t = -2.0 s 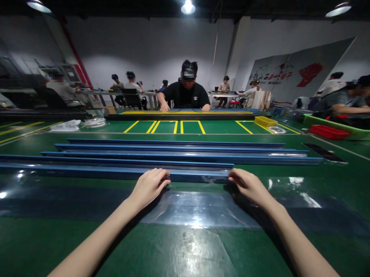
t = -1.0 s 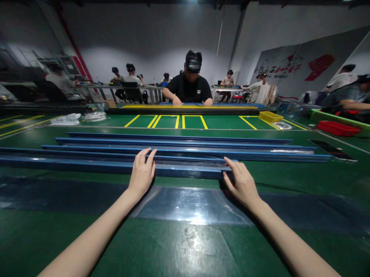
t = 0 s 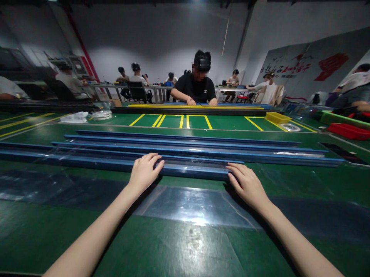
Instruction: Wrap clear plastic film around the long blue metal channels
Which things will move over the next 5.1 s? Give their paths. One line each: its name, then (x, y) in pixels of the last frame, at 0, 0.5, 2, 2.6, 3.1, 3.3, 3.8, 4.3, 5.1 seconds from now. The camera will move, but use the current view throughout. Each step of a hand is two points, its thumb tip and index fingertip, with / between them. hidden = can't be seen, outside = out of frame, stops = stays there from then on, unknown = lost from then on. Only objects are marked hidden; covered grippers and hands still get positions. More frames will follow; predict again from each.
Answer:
long blue metal channel: (130, 165) (131, 164) (130, 165) (131, 165) (132, 165) (132, 164) (133, 164) (135, 163) (139, 164)
clear plastic film strip: (130, 161) (131, 160) (130, 161) (131, 161) (132, 162) (132, 161) (133, 160) (135, 160) (140, 161)
left hand: (162, 161)/(162, 158) (97, 155)/(94, 156) (171, 169)/(170, 166) (168, 168)/(167, 168) (176, 177)/(180, 167) (172, 174)/(173, 169) (176, 173)/(177, 168) (206, 182)/(210, 174) (204, 176)/(207, 167)
right hand: (230, 175)/(225, 169) (230, 175)/(225, 170) (236, 174)/(233, 174) (239, 173)/(234, 169) (227, 182)/(220, 172) (234, 176)/(229, 169) (256, 164)/(251, 164) (252, 154)/(244, 168) (249, 158)/(247, 167)

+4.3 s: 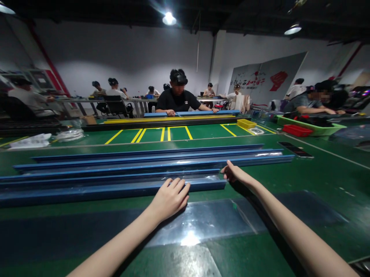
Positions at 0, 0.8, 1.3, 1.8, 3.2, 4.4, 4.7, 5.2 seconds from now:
left hand: (186, 196)/(190, 186) (184, 189)/(187, 180) (184, 189)/(185, 182) (183, 189)/(184, 182) (182, 189)/(184, 181) (182, 189)/(184, 182) (182, 189)/(183, 183) (182, 189)/(182, 185)
right hand: (226, 161)/(221, 174) (224, 165)/(224, 173) (220, 171)/(223, 176) (220, 173)/(223, 177) stops

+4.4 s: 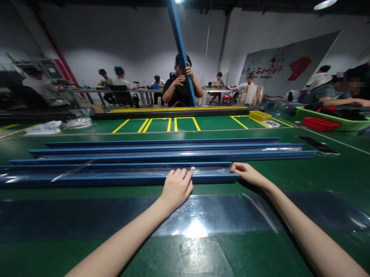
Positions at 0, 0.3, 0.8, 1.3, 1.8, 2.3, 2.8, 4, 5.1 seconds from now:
right hand: (231, 170)/(235, 174) (231, 170)/(234, 174) (231, 168)/(232, 171) (231, 169)/(232, 171) (230, 168)/(232, 170) (231, 167)/(232, 170) (230, 168)/(232, 170) (229, 169)/(233, 174) (234, 160)/(232, 166)

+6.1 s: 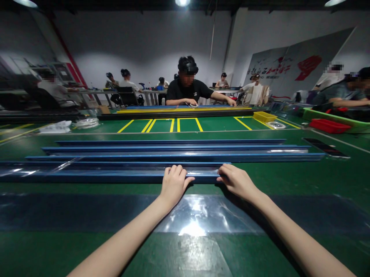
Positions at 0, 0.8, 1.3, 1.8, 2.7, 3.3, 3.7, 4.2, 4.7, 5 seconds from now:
long blue metal channel: (124, 175) (123, 174) (129, 172) (130, 173) stops
clear plastic film strip: (124, 172) (123, 171) (129, 169) (130, 170) stops
left hand: (193, 178)/(185, 177) (192, 179)/(189, 170) (191, 177)/(189, 167) (191, 176)/(188, 171) (191, 176)/(185, 174) (182, 178)/(183, 172) (181, 176)/(183, 171) (181, 176)/(181, 173) (181, 176)/(178, 175) (181, 176)/(177, 176)
right hand: (219, 177)/(219, 178) (231, 176)/(232, 177) (239, 173)/(240, 173) (217, 176)/(218, 173) stops

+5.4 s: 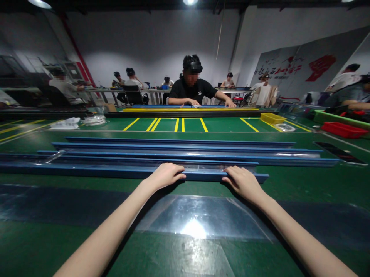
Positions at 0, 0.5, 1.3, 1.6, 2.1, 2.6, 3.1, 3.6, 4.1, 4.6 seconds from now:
left hand: (186, 176)/(181, 177) (187, 176)/(188, 172) (185, 176)/(183, 174) stops
right hand: (223, 178)/(224, 175) (224, 178)/(224, 176) (223, 178)/(224, 175) (223, 178)/(224, 175) (223, 179)/(224, 175) (214, 177)/(217, 176) (195, 175)/(198, 176) stops

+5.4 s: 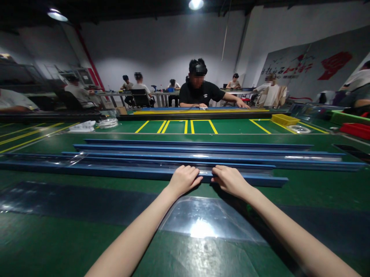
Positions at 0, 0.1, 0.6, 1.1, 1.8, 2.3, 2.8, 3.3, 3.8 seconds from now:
long blue metal channel: (151, 172) (152, 172) (167, 171) (170, 173) (168, 173) (163, 174) stops
clear plastic film strip: (151, 168) (152, 169) (167, 168) (170, 169) (168, 170) (163, 171) stops
right hand: (214, 178)/(216, 179) (215, 178)/(216, 179) (232, 180)/(235, 182) (237, 180)/(239, 181) stops

